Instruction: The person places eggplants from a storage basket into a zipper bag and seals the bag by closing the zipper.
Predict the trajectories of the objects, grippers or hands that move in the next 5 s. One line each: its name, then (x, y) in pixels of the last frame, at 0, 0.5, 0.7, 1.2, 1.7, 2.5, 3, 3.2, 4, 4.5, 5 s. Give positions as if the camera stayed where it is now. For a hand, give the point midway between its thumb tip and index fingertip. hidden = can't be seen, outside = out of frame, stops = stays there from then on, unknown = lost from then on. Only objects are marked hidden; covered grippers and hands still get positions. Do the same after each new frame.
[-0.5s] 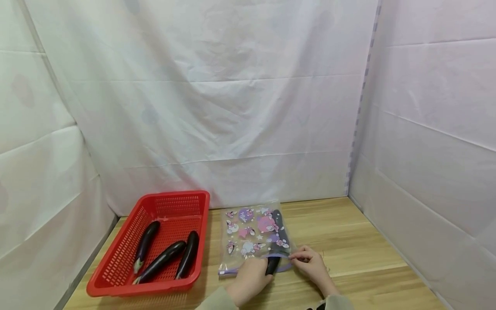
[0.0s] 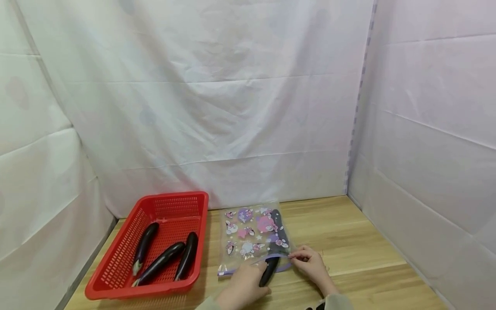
dark purple eggplant: (271, 264) (271, 264) (272, 263) (272, 256) (271, 252) (271, 250) (271, 247) stops
left hand: (269, 285) (273, 297) (274, 292) (277, 286) (278, 281) (283, 275) (283, 268) (282, 265) (286, 282) (272, 299) (249, 281)

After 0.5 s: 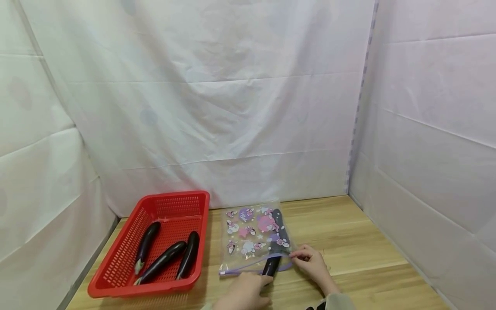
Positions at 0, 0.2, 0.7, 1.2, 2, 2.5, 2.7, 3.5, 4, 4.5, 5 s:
dark purple eggplant: (272, 263) (273, 262) (273, 256) (272, 252) (272, 250) (272, 246) stops
left hand: (274, 296) (275, 291) (278, 285) (279, 280) (284, 275) (283, 268) (283, 264) (287, 281) (273, 298) (250, 280) (228, 255)

